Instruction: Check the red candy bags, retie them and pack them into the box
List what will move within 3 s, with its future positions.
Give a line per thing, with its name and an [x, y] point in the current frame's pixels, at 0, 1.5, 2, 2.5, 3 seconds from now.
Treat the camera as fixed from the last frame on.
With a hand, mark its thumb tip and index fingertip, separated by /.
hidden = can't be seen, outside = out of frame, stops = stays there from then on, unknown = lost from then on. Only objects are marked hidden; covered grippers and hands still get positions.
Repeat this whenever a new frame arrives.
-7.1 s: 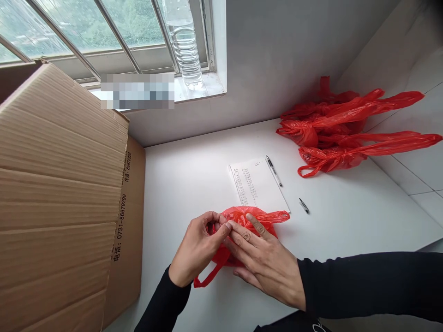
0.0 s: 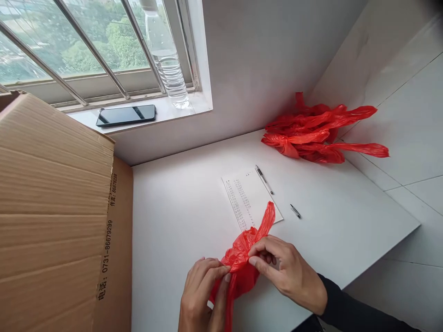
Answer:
left hand: [226, 277]/[232, 275] [220, 284]/[217, 264] [220, 283]/[226, 275] [207, 285]/[210, 281] [204, 288]/[210, 287]
right hand: [253, 259]/[251, 263] [263, 268]/[265, 265] [260, 263]/[264, 267] [260, 253]/[266, 259] [260, 245]/[258, 248]

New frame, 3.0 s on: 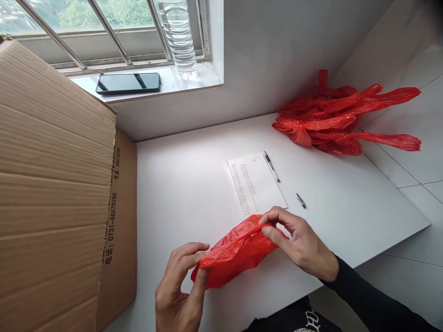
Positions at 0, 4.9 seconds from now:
red plastic candy bag: [237, 251] [221, 269]
left hand: [205, 263]/[210, 262] [183, 277]/[185, 323]

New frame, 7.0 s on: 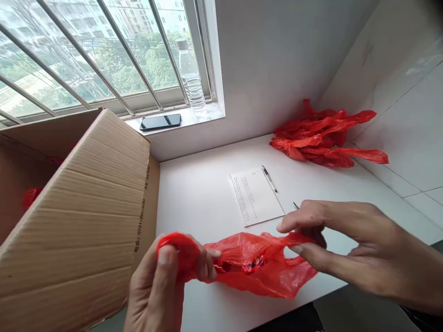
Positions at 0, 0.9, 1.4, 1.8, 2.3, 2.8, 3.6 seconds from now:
red plastic candy bag: [249, 265] [239, 247] [227, 237] [233, 243] [234, 238] [235, 241] [239, 247]
left hand: [171, 241]/[199, 253] [233, 213]/[236, 216] [224, 228]/[219, 234] [202, 238]/[219, 222] [212, 236]/[218, 218] unknown
right hand: [297, 245]/[284, 238] [233, 220]/[226, 212] [230, 237]/[222, 221] [226, 223]/[215, 217] [227, 210]/[227, 213] [259, 209]/[259, 213] [245, 261]/[235, 239]

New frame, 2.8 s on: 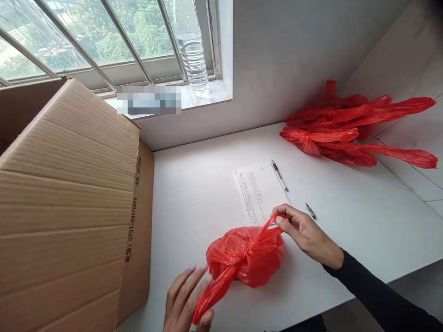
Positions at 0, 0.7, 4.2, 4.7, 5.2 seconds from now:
red plastic candy bag: [305, 141] [305, 141] [305, 141] [306, 137] [273, 168]
right hand: [275, 217]/[273, 221] [254, 271]/[243, 247] [269, 212]/[259, 216] [308, 141]/[314, 137] [301, 158]/[292, 160]

